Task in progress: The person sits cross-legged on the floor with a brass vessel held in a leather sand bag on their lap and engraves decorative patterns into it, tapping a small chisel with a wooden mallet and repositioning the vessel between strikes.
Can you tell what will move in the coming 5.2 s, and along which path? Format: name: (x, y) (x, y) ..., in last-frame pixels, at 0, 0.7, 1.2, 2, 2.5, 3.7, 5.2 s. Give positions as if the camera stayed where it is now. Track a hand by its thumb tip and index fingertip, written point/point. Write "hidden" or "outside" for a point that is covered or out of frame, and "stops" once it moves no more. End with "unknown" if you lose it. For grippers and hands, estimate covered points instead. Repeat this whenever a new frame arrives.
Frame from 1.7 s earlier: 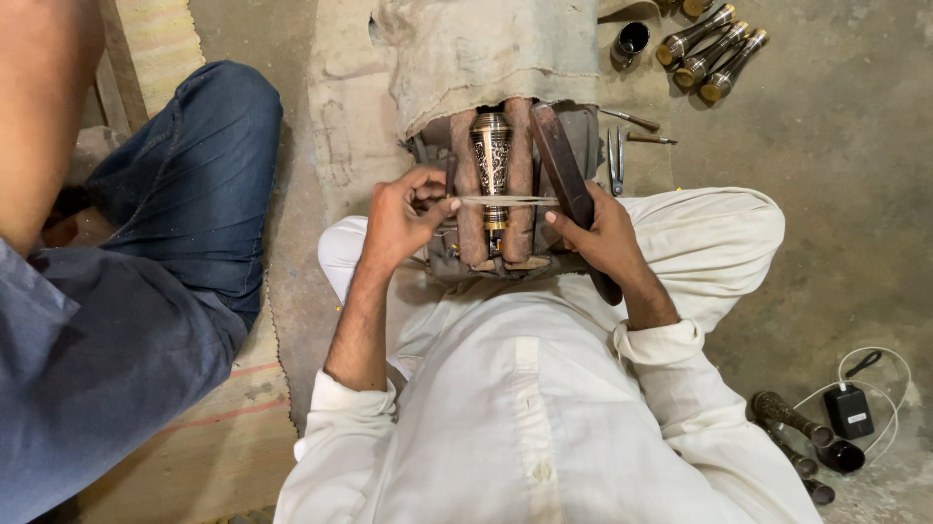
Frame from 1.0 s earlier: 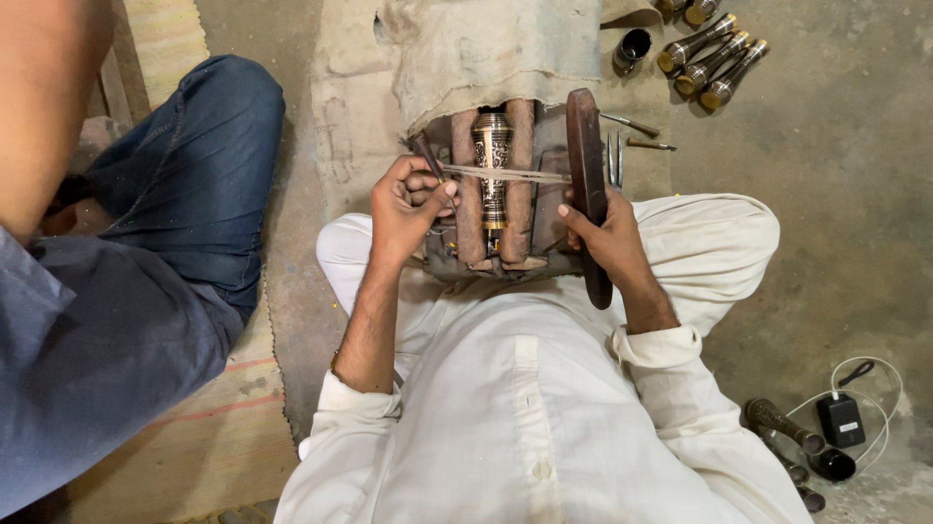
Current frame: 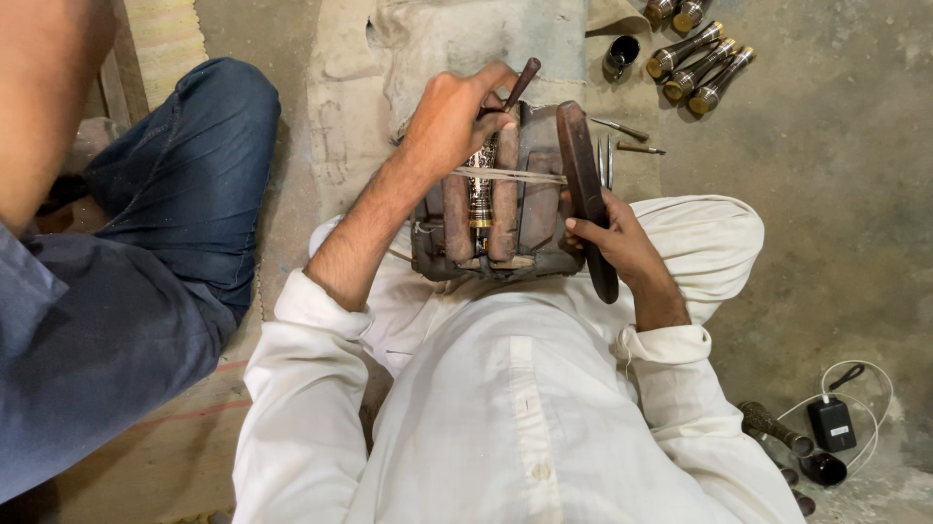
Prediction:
wooden mallet: (586, 201) (641, 124) (651, 111) (497, 110) (549, 82) (660, 104) (665, 86)
small chisel: (516, 90) (525, 97) (528, 92) (402, 69) (436, 70) (524, 95) (514, 96)
left hand: (514, 120)/(511, 84) (517, 121)/(520, 82) (512, 124)/(516, 81) (428, 92)/(412, 71) (455, 96)/(448, 78) (510, 124)/(515, 88) (510, 123)/(507, 87)
right hand: (566, 223)/(564, 202) (617, 145)/(634, 123) (637, 128)/(651, 87) (464, 137)/(483, 109) (511, 103)/(516, 85) (633, 128)/(659, 91) (646, 108)/(663, 67)

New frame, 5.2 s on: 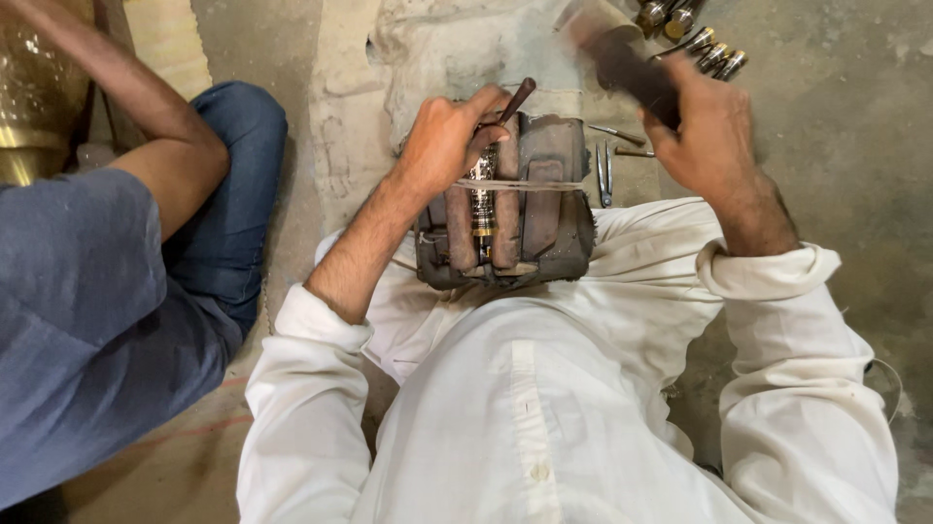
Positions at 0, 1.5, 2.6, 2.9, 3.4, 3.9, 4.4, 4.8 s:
wooden mallet: (660, 92) (649, 68) (634, 26) (613, 13) (502, 106) (523, 107) (619, 132) (645, 108)
small chisel: (512, 106) (493, 107) (481, 117) (478, 119) (409, 149) (410, 157) (514, 101) (513, 104)
left hand: (509, 132)/(505, 98) (493, 132)/(487, 103) (484, 136)/(478, 106) (483, 127)/(480, 102) (435, 154)/(419, 138) (433, 171)/(417, 148) (509, 132)/(511, 96) (508, 134)/(509, 96)
right hand: (642, 114)/(658, 73) (650, 86)/(638, 52) (629, 52)/(601, 11) (620, 43)/(602, 5) (469, 142)/(504, 113) (487, 139)/(488, 122) (597, 167)/(605, 140) (635, 124)/(640, 82)

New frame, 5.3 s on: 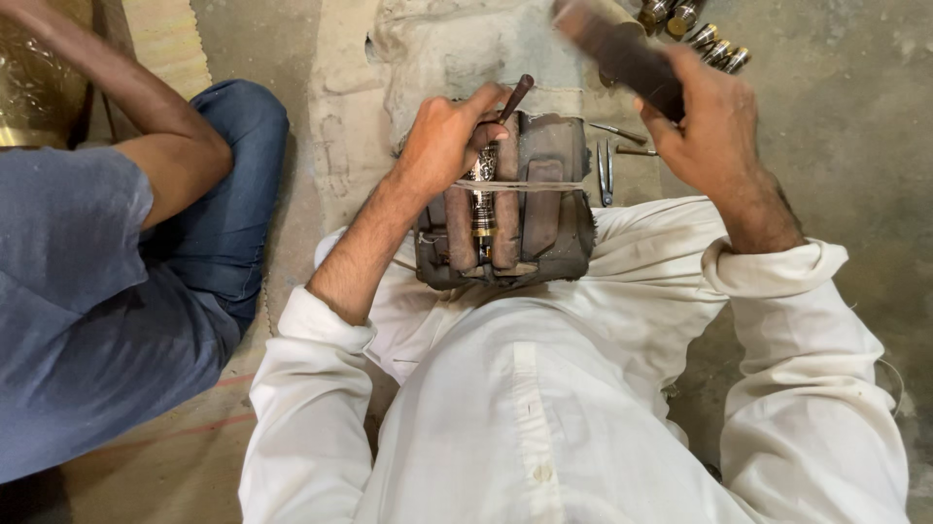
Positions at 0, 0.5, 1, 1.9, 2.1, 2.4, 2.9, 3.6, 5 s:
wooden mallet: (659, 84) (658, 79) (655, 86) (640, 117) (623, 152) (642, 154) (649, 165) (526, 118) (588, 169)
small chisel: (512, 103) (510, 104) (505, 107) (520, 110) (530, 124) (532, 124) (512, 112) (422, 129) (508, 102)
left hand: (501, 129)/(503, 95) (506, 129)/(501, 95) (502, 130)/(499, 96) (513, 139)/(517, 106) (516, 147)/(528, 113) (515, 149)/(527, 113) (506, 136)/(510, 105) (444, 153)/(430, 129) (505, 129)/(507, 89)
right hand: (647, 108)/(656, 58) (650, 107)/(650, 55) (656, 106)/(647, 67) (621, 150)/(634, 118) (604, 179)/(615, 142) (637, 167)/(643, 128) (644, 182)/(644, 145) (493, 144)/(509, 119) (571, 199)/(572, 176)

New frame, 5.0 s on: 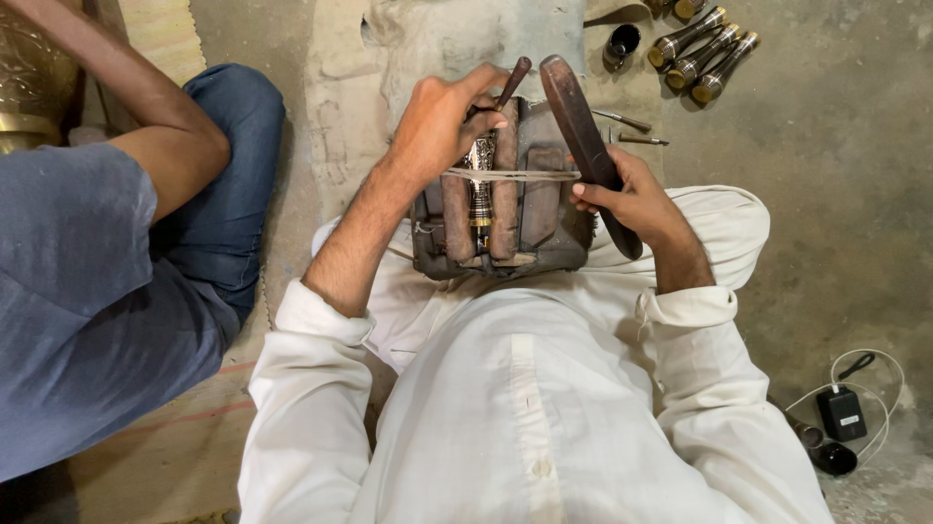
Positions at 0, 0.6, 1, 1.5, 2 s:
wooden mallet: (590, 157) (655, 89) (677, 70) (663, 76) (656, 84)
right hand: (573, 188)/(574, 164) (626, 110)/(647, 81) (652, 85)/(679, 61) (658, 97)/(664, 67) (651, 100)/(658, 72)

